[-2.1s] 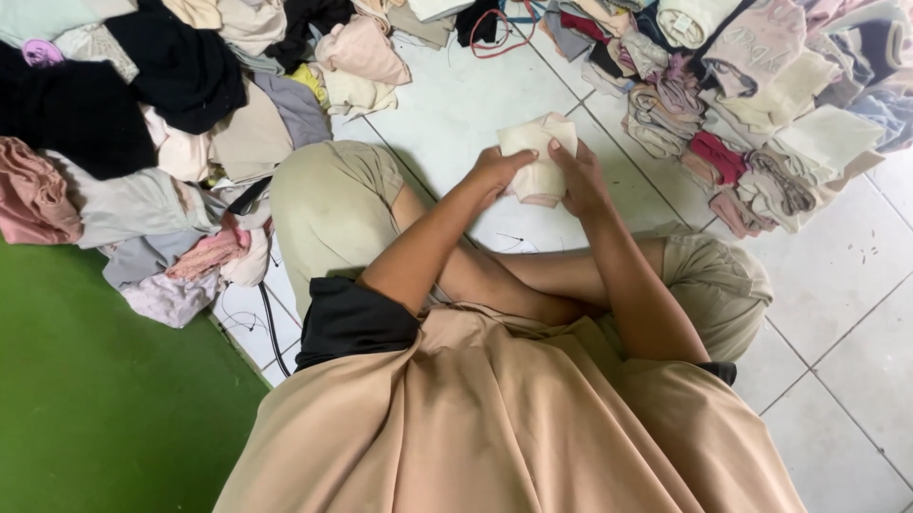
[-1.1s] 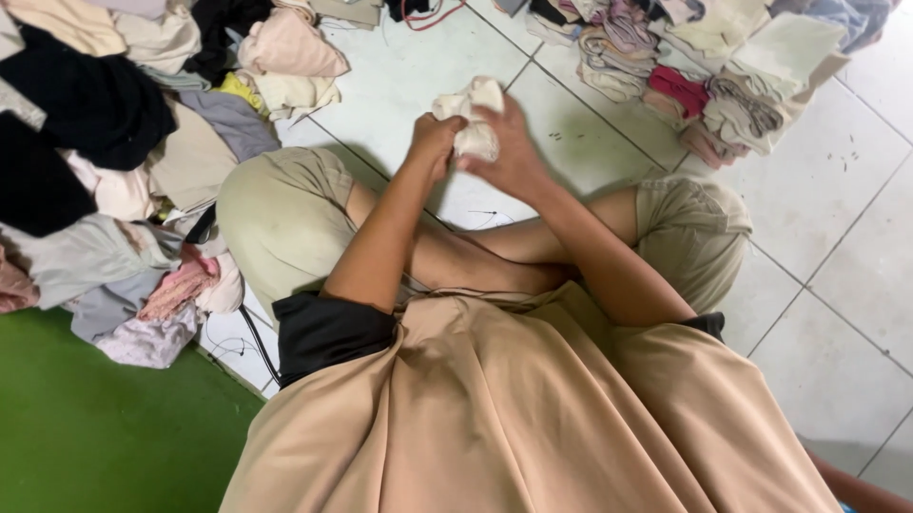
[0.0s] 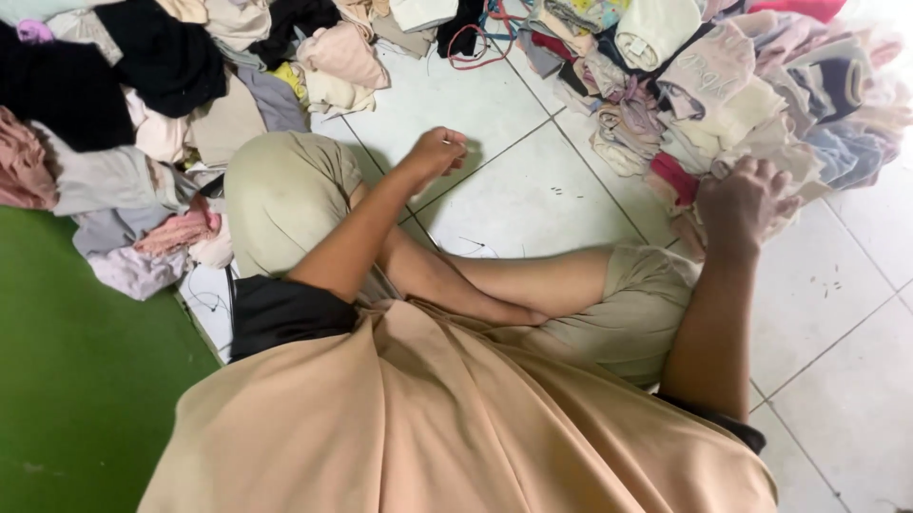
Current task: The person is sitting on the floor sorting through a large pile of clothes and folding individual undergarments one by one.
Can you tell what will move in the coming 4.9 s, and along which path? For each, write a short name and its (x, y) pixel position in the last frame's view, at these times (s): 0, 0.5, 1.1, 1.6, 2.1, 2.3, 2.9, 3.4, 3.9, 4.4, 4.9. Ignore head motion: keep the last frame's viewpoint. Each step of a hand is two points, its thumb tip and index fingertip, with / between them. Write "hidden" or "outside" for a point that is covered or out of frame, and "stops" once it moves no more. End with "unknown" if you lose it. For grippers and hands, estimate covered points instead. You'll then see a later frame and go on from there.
cream folded underwear: (756, 192) (747, 153) stops
pale pink underwear: (349, 56) (349, 56) (349, 56) (349, 56) (349, 56) (345, 60) (383, 102) (425, 229) (440, 210) (477, 190) (443, 161)
left hand: (460, 151)/(464, 146) (305, 180)/(309, 147) (114, 231)/(119, 229) (238, 159)/(229, 169) (314, 75)/(294, 47) (310, 65)/(301, 54) (352, 60)/(349, 63) (445, 173)/(437, 169) (464, 210)/(469, 180) (384, 135)/(390, 113) (304, 97)/(305, 69)
right hand: (715, 190)/(743, 161) (701, 193)/(719, 202) (620, 205)/(645, 167) (485, 283)/(496, 253) (422, 211)/(422, 204) (412, 208)/(413, 199) (417, 204)/(423, 182) (423, 226)/(432, 209) (474, 194)/(471, 196) (514, 182)/(513, 191) (549, 181)/(553, 156)

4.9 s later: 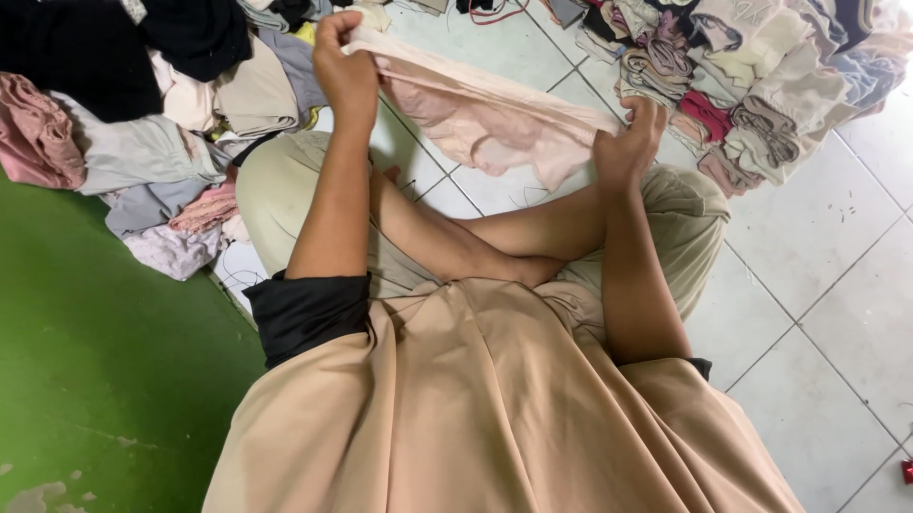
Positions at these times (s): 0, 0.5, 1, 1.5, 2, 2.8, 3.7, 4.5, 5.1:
pale pink underwear: (489, 121) (488, 116) (506, 99) (499, 141) (489, 100) (482, 104) (488, 139) (479, 136) (459, 141)
left hand: (358, 54)/(361, 20) (377, 63)/(393, 28) (365, 60)/(378, 31) (363, 109)/(376, 74) (413, 60)/(378, 21) (458, 188)/(468, 164) (472, 134)/(475, 110) (449, 120)/(450, 117) (416, 128)/(392, 109)
right hand: (612, 135)/(621, 107) (629, 105)/(582, 102) (669, 62)/(674, 60) (643, 120)/(650, 88) (564, 109)/(573, 84) (486, 173)/(482, 167) (565, 121)/(576, 99) (536, 105)/(540, 97) (492, 173)/(505, 125)

